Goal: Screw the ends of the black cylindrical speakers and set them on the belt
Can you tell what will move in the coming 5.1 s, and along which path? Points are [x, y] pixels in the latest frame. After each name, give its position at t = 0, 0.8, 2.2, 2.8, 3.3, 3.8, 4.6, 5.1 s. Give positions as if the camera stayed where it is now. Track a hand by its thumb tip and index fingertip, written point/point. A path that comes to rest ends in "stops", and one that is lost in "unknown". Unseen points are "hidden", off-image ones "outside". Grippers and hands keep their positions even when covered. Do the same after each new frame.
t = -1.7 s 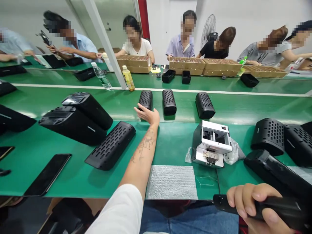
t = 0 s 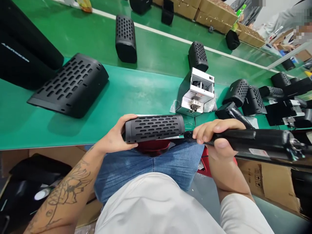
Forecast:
black electric screwdriver: [241, 140] [225, 134] [214, 156] [189, 142] [222, 126] [230, 96] [150, 152] [148, 142]
left hand: [139, 144]/[137, 117] [140, 146]/[138, 117] [142, 145]/[138, 114] [143, 145]/[140, 115] [142, 143]/[139, 116] [142, 143]/[138, 116] [145, 144]/[141, 114] [147, 145]/[143, 114]
right hand: [217, 141]/[216, 137] [192, 131]/[200, 135] [190, 160]/[195, 143] [155, 144]/[171, 144] [204, 122]/[207, 119] [217, 85]/[220, 91] [109, 163]/[133, 139] [107, 161]/[133, 146]

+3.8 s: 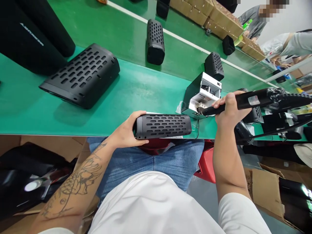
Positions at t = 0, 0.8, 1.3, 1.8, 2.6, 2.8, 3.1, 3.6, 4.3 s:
black electric screwdriver: [239, 103] [186, 145] [176, 137] [214, 151] [251, 106] [287, 138] [288, 154] [262, 144] [245, 138]
black perforated cylindrical speaker: [163, 126] [161, 127] [158, 127] [162, 128] [165, 133] [170, 131] [166, 125] stops
left hand: [147, 140]/[146, 113] [150, 141]/[149, 112] [152, 142]/[151, 112] [154, 144]/[145, 121] [161, 124]/[176, 129] [159, 135]/[172, 121] [162, 136]/[167, 115] [162, 136]/[167, 115] [164, 137]/[168, 115]
right hand: [228, 91]/[229, 98] [143, 152]/[157, 134] [132, 152]/[151, 140] [168, 174]/[174, 140] [240, 95]/[237, 99] outside/[307, 121] outside [233, 141]/[233, 138] [211, 138]/[218, 141]

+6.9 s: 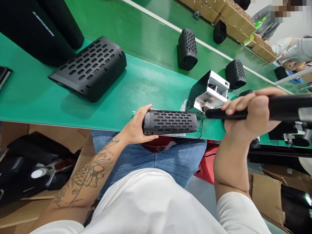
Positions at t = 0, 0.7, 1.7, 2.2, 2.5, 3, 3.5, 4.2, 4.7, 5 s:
black electric screwdriver: [266, 109] [267, 140] [198, 134] [189, 124] [178, 125] outside [247, 127] [270, 112] [247, 100] [293, 135]
black perforated cylindrical speaker: [170, 122] [170, 124] [159, 124] [154, 125] [151, 125] [166, 46] [167, 27] [174, 39] stops
black perforated cylindrical speaker: [90, 68] [90, 68] [90, 68] [90, 68] [90, 68] [90, 68] [90, 68] [106, 77] [166, 120] [167, 121]
left hand: [156, 136]/[151, 106] [156, 138]/[150, 104] [160, 137]/[155, 104] [160, 137]/[156, 104] [160, 135]/[156, 106] [158, 75]/[137, 54] [170, 59]/[159, 39] [118, 89]/[104, 58] [164, 133]/[173, 111] [161, 134]/[171, 110]
right hand: [250, 96]/[249, 99] [269, 138]/[254, 128] [154, 142]/[167, 127] [143, 139]/[161, 127] [126, 155]/[152, 132] [308, 137]/[291, 121] [245, 125]/[235, 125] [258, 102]/[254, 104] [236, 90]/[233, 95] [266, 124]/[259, 122]

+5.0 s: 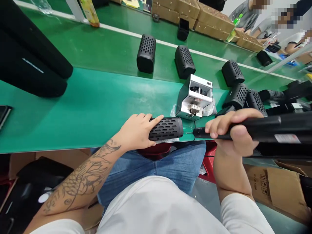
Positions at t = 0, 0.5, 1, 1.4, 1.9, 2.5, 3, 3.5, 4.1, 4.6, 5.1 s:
black electric screwdriver: [256, 130] [219, 133] [199, 137] [243, 100] [231, 104] [183, 137] [174, 137] [232, 106] [229, 103] [154, 151] [141, 135]
black perforated cylindrical speaker: [156, 129] [157, 129] [160, 131] [157, 129] [157, 129] [157, 129] [160, 131] [157, 129] [154, 130] [152, 131] [142, 132]
left hand: [153, 142]/[161, 117] [155, 141]/[162, 117] [157, 140]/[164, 118] [156, 141]/[161, 118] [155, 140]/[158, 118] [158, 139]/[158, 119] [157, 140]/[160, 120] [156, 140]/[158, 118] [145, 141]/[142, 111] [144, 143]/[141, 117] [146, 142]/[143, 118]
right hand: [230, 123]/[229, 120] [191, 134]/[198, 134] [185, 141]/[196, 140] [224, 93]/[228, 95] [217, 95]/[218, 98] [156, 142]/[163, 139] [145, 144]/[163, 142] [218, 98]/[222, 98] [213, 93]/[217, 98] [123, 160]/[143, 146] [98, 150]/[128, 135]

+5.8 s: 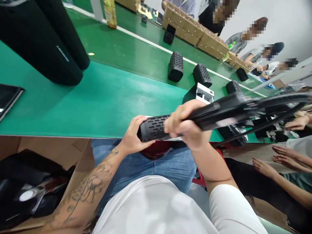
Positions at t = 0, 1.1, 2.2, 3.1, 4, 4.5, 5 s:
black electric screwdriver: [210, 117] [269, 132] [227, 124] [230, 104] [214, 119] [209, 123] [244, 109]
black perforated cylindrical speaker: [158, 128] [168, 125] stops
left hand: [155, 138]/[148, 117] [162, 131]/[169, 115] [164, 134]/[167, 112] [158, 137]/[165, 112] [153, 136]/[152, 113] stops
right hand: [177, 126]/[177, 118] [288, 132]/[281, 127] [204, 124]/[209, 127] [219, 97]/[221, 102] [189, 119]/[194, 122] [182, 124]/[191, 128] [224, 101]/[225, 103]

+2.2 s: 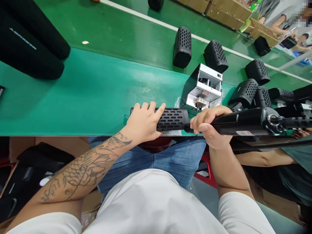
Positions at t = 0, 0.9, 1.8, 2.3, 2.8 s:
black electric screwdriver: [232, 124] [241, 92] [205, 122] [198, 127] [262, 101]
left hand: [159, 130]/[163, 105] [152, 134]/[158, 105] [147, 132]/[142, 107] stops
right hand: [197, 123]/[206, 126] [225, 83]/[228, 89] [169, 121]/[181, 123] [159, 128]/[177, 129] [227, 89]/[230, 93]

